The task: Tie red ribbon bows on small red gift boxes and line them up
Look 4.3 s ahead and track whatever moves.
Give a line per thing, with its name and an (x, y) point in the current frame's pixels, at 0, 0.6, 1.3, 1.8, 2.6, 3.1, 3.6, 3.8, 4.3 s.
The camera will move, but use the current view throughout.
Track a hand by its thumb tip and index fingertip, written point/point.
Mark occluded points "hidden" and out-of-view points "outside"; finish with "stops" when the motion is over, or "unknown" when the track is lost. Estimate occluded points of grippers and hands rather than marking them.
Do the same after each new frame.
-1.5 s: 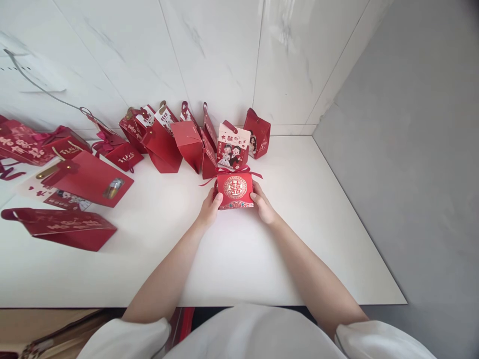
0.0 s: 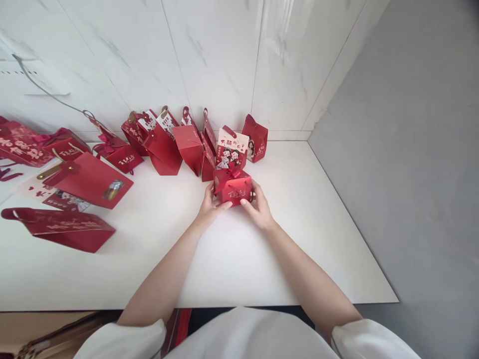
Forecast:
small red gift box with ribbon bow: (234, 186) (232, 189) (233, 189) (237, 187) (229, 187) (234, 191) (234, 198) (241, 199) (242, 199)
left hand: (228, 199)/(218, 180) (220, 191)/(223, 188) (220, 190)/(224, 186) (216, 189)/(226, 184) (207, 185)/(232, 191) (211, 188)/(240, 202) (226, 208)/(225, 189) (219, 196)/(225, 202) (201, 185)/(190, 198)
right hand: (243, 198)/(249, 177) (247, 193)/(245, 175) (248, 191)/(245, 175) (255, 186)/(246, 175) (249, 188)/(241, 180) (252, 185)/(241, 188) (253, 190)/(254, 192) (260, 197)/(261, 197) (287, 179)/(285, 186)

